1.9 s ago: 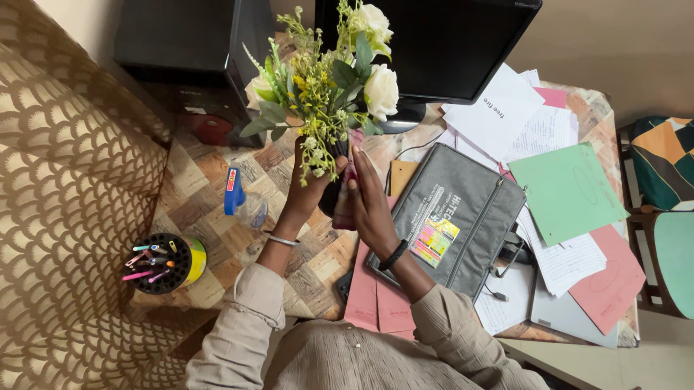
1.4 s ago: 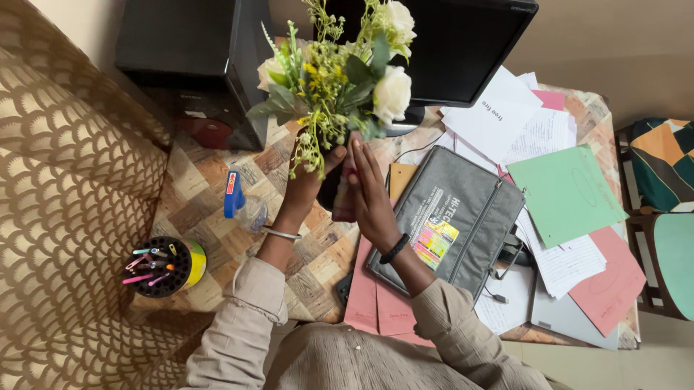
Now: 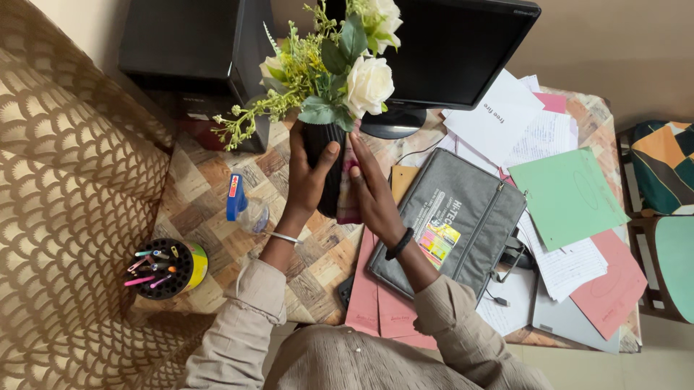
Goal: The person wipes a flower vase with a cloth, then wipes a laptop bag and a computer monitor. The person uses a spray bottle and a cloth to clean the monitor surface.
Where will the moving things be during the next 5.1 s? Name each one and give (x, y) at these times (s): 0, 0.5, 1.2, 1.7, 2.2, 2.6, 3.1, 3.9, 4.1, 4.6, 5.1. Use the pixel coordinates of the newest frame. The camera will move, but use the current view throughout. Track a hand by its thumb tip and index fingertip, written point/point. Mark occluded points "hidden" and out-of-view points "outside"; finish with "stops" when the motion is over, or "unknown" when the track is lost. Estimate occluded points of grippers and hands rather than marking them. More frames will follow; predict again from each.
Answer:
black vase with white flowers: (324, 125) (328, 127) (322, 132) (325, 134) (328, 128) (328, 129) (335, 129) (331, 124) (329, 125) (326, 118) (304, 107)
pink checked cloth: (348, 190) (354, 197) (343, 202) (345, 211) (340, 202) (346, 204) (357, 204) (368, 213) (366, 214) (360, 207) (353, 180)
left hand: (336, 145)/(313, 114) (332, 152)/(311, 118) (335, 160)/(312, 130) (325, 158)/(306, 130) (338, 152)/(328, 133) (334, 148)/(327, 128) (336, 148)/(325, 115) (348, 152)/(322, 113) (349, 151)/(316, 119) (369, 166)/(314, 125) (349, 155)/(332, 137)
right hand: (352, 169)/(354, 134) (361, 172)/(358, 146) (349, 185)/(349, 153) (351, 187)/(351, 157) (345, 177)/(347, 143) (354, 187)/(359, 152) (364, 174)/(360, 145) (380, 181)/(364, 169) (380, 180)/(364, 168) (382, 177)/(378, 152) (354, 189)/(367, 150)

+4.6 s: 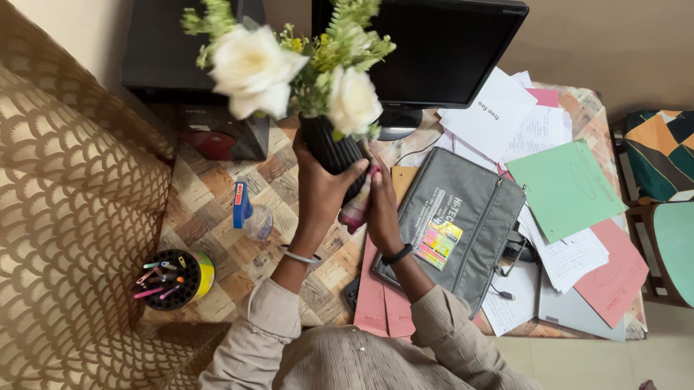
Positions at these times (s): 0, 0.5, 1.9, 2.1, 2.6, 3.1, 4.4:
black vase with white flowers: (319, 117) (297, 107) (315, 102) (316, 105) (312, 114) (312, 124) (301, 151)
pink checked cloth: (357, 204) (348, 178) (374, 207) (372, 196) (361, 212) (363, 193) (339, 181)
left hand: (364, 162)/(307, 125) (343, 153)/(326, 135) (337, 160)/(321, 123) (353, 161)/(331, 119) (353, 161)/(339, 137) (345, 176)/(333, 172) (307, 195)/(305, 182)
right hand: (377, 173)/(372, 149) (350, 186)/(361, 146) (392, 174)/(370, 158) (393, 177)/(380, 149) (379, 177)/(358, 169) (366, 200)/(365, 178) (353, 200)/(339, 175)

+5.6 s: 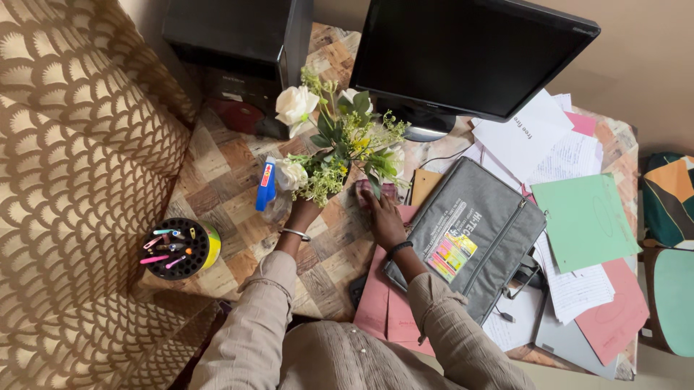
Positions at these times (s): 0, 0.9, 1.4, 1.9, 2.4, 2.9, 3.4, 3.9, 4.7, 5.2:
black vase with white flowers: (339, 146) (338, 126) (340, 103) (331, 126) (338, 145) (352, 182) (353, 187) (345, 185) stops
pink checked cloth: (374, 193) (376, 192) (379, 193) (379, 192) (378, 190) (399, 211) hidden hidden hidden (273, 213)
clear spray bottle with blue nozzle: (270, 195) (270, 195) (270, 195) (270, 195) (270, 195) (270, 195) (270, 195) (270, 195) (279, 201) (236, 187)
left hand: (336, 188)/(329, 177) (344, 172)/(335, 161) (339, 144)/(339, 138) (327, 175)/(326, 172) (335, 192)/(333, 181) (345, 218)/(344, 207) (350, 225)/(349, 214) (299, 246)/(290, 227) (286, 212)/(267, 190) (247, 205)/(229, 185)
right hand: (370, 211)/(365, 191) (370, 213)/(364, 193) (370, 212)/(367, 193) (369, 213)/(368, 193) (369, 213)/(367, 193) (372, 214)/(374, 193) (374, 218)/(372, 195) (356, 260)/(358, 233) (306, 247)/(306, 234) (282, 231)/(281, 200)

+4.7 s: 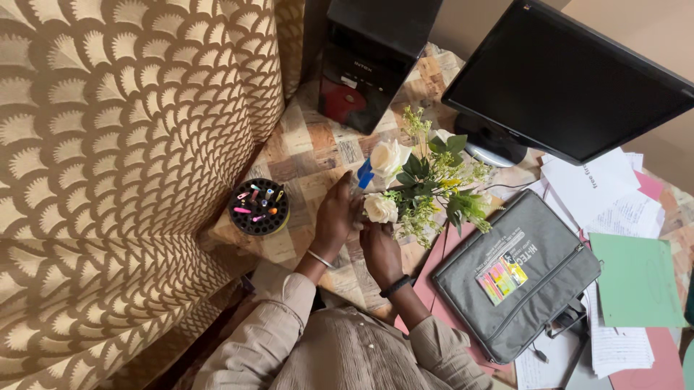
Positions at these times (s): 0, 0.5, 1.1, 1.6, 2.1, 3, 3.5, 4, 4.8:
black vase with white flowers: (421, 186) (421, 186) (421, 186) (421, 186) (405, 183) (384, 172) (360, 162) (352, 168) (352, 168)
pink checked cloth: hidden (341, 193) (339, 201) (380, 231) (390, 222) (408, 208) (402, 210) (406, 215) (416, 239)
clear spray bottle with blue nozzle: (361, 184) (330, 162) (317, 152) (298, 163) stops
left hand: (359, 196)/(347, 171) (326, 180)/(314, 157) (316, 173)/(296, 144) (354, 231)/(352, 201) (379, 220)/(378, 213) (370, 211)/(371, 198) (358, 203)/(357, 191) (366, 226)/(359, 240) (410, 270)/(419, 226)
right hand: (364, 233)/(365, 221) (344, 213)/(353, 183) (355, 226)/(341, 201) (389, 252)/(391, 238) (419, 232)/(426, 211) (412, 234)/(418, 209) (408, 230)/(412, 208) (409, 234)/(418, 208) (421, 248)/(423, 229)

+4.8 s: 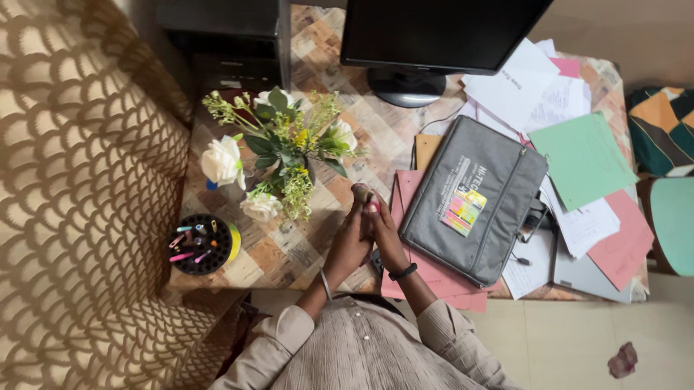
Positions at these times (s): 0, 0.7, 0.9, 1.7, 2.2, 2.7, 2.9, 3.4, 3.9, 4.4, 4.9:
pink checked cloth: (365, 203) (396, 233) (399, 237) (472, 255) (506, 263) (505, 263) (502, 261) (487, 247) (396, 215) (369, 199) (376, 205)
left hand: (370, 233)/(361, 190) (407, 240)/(408, 213) (413, 239)/(412, 213) (482, 249)/(479, 228) (477, 236)/(477, 222) (452, 230)/(448, 204) (453, 229)/(455, 205) (447, 229)/(448, 207) (384, 224)/(385, 195) (360, 228)/(359, 195) (415, 223)/(414, 196)
right hand: (373, 209)/(372, 191) (425, 215)/(407, 202) (423, 218)/(398, 229) (494, 252)/(484, 244) (526, 260)/(529, 253) (524, 256)/(527, 250) (520, 251)/(521, 244) (503, 239)/(507, 233) (401, 209)/(406, 204) (375, 196)/(376, 172) (442, 225)/(448, 197)

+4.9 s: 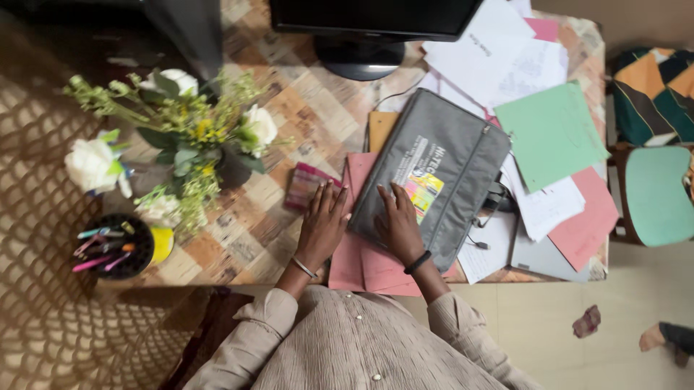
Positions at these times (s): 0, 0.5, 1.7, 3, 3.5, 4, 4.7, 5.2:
grey laptop bag: (434, 177) (436, 181) (441, 184) (403, 123) (306, 59) (200, 6) outside outside
pack of colourful sticky notes: (421, 193) (421, 193) (422, 199) (385, 156) (290, 90) (184, 23) outside outside
left hand: (347, 216)/(344, 187) (388, 218)/(389, 190) (405, 210)/(399, 177) (350, 187)/(325, 141) (235, 129)/(178, 73) (118, 58)/outside outside outside
right hand: (377, 217)/(382, 186) (431, 225)/(448, 206) (454, 228)/(482, 212) (433, 190)/(469, 155) (349, 120)/(377, 64) (252, 42)/outside outside outside

